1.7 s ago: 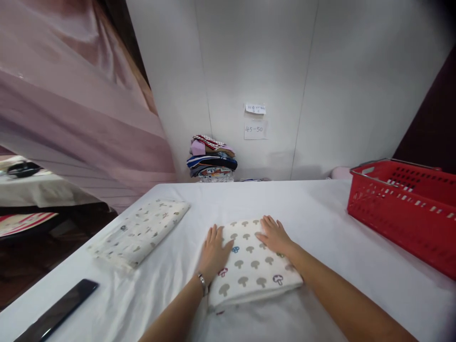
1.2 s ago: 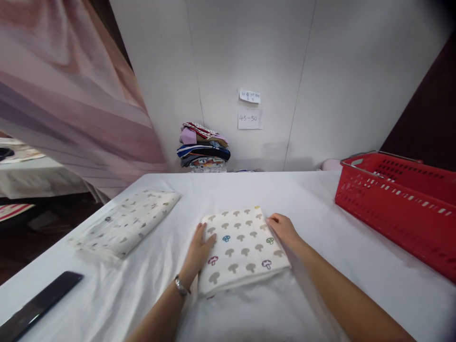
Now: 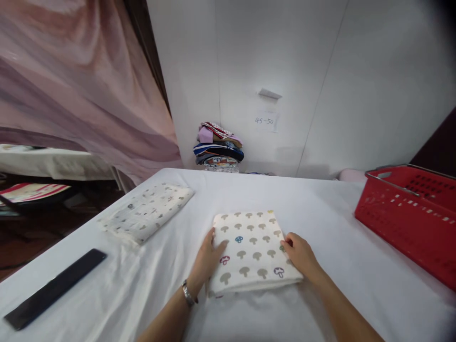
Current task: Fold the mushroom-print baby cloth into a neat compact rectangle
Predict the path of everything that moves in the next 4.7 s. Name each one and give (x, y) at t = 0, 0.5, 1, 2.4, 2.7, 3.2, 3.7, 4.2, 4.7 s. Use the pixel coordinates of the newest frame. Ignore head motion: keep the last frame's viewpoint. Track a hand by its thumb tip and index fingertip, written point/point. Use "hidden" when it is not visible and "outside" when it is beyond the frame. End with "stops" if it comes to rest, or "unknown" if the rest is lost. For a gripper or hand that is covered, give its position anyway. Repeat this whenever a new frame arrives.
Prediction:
left hand: (224, 240)/(214, 228) (223, 242)/(214, 227) (225, 243)/(214, 230) (240, 236)/(234, 222) (240, 235)/(234, 222) (240, 239)/(236, 226) (242, 250)/(240, 234) (242, 255)/(241, 240) (247, 267)/(247, 250)
right hand: (283, 240)/(287, 247) (283, 243)/(285, 245) (276, 256)/(272, 241) (256, 225)/(258, 214) (281, 216)/(279, 219) (276, 221)/(278, 226) (276, 230)/(280, 233) (280, 233)/(284, 239) (284, 238)/(287, 242)

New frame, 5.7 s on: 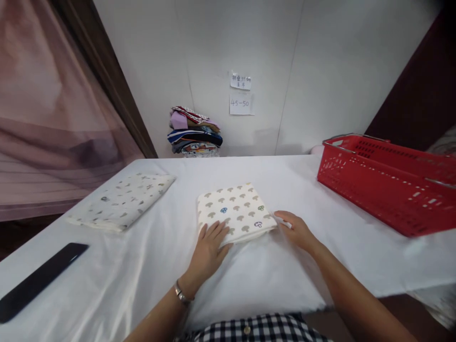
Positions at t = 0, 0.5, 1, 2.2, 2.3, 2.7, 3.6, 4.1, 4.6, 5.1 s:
left hand: (229, 244)/(230, 229) (231, 243)/(232, 230) (227, 244)/(231, 230) (222, 204)/(216, 194) (221, 203)/(216, 194) (222, 203)/(217, 194) (205, 205)/(198, 204) (202, 202)/(193, 200) (213, 224)/(210, 213) (202, 216)/(202, 211)
right hand: (280, 223)/(272, 214) (278, 220)/(266, 213) (276, 227)/(265, 215) (227, 233)/(225, 219) unknown

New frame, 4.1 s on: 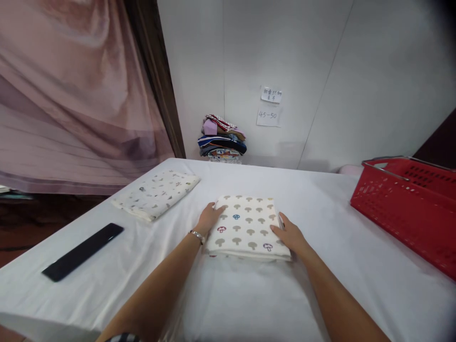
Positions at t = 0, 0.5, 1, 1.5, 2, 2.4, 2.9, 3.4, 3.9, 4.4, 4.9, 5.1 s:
left hand: (224, 206)/(215, 203) (232, 230)/(230, 219) (223, 220)/(223, 215) (222, 222)/(222, 215) (222, 222)/(221, 215) (222, 222)/(222, 216) (222, 221)/(221, 214) (218, 219)/(217, 211) (222, 226)/(221, 217) (221, 234)/(221, 226) (222, 225)/(215, 214) (221, 225)/(215, 214)
right hand: (273, 226)/(280, 213) (258, 237)/(258, 223) (272, 209)/(276, 215) (274, 211)/(275, 216) (273, 207)/(276, 213) (273, 205)/(275, 211) (276, 216)/(278, 216) (278, 229)/(280, 228) (274, 249)/(269, 241) (280, 243)/(276, 229) (273, 220)/(281, 214) (274, 219)/(282, 214)

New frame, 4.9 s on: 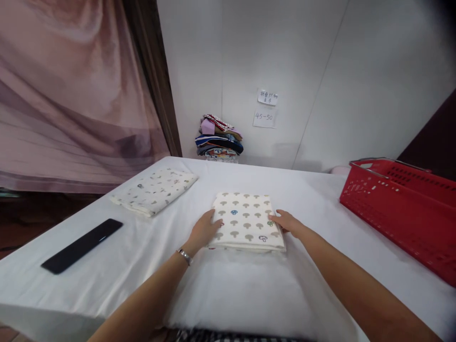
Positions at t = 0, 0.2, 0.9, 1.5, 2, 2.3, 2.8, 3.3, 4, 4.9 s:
mushroom-print white cloth: (244, 219) (245, 219) (245, 220) (245, 219) (245, 220) (266, 209) (271, 187) (271, 212) (270, 214) (270, 216)
left hand: (220, 220)/(214, 211) (220, 220)/(214, 211) (219, 219)/(214, 211) (218, 220)/(213, 211) (219, 220)/(214, 211) (221, 222)/(219, 215) (227, 224)/(227, 221) (239, 211)/(246, 219) (239, 205)/(228, 202) (234, 213)/(236, 206)
right hand: (268, 216)/(276, 210) (269, 214)/(277, 210) (267, 215)/(267, 219) (266, 213)/(264, 216) (270, 213)/(269, 208) (284, 185)/(290, 176) (272, 192)/(262, 178) (252, 227)/(241, 209) (248, 250)/(244, 231) (272, 249)/(266, 242)

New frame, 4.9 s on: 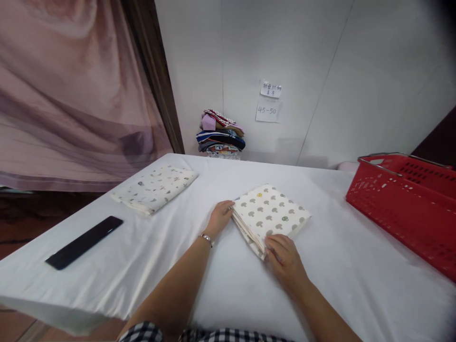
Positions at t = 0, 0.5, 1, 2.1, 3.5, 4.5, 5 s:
left hand: (233, 211)/(236, 205) (232, 210)/(237, 204) (230, 207)/(234, 203) (230, 208)/(232, 199) (244, 222)/(249, 221) (227, 203)/(231, 198) (248, 215)/(248, 205)
right hand: (271, 250)/(265, 243) (263, 250)/(261, 240) (264, 247)/(260, 243) (263, 243)/(263, 247) (264, 246)/(261, 244) (261, 253)/(256, 252) (265, 244)/(258, 244)

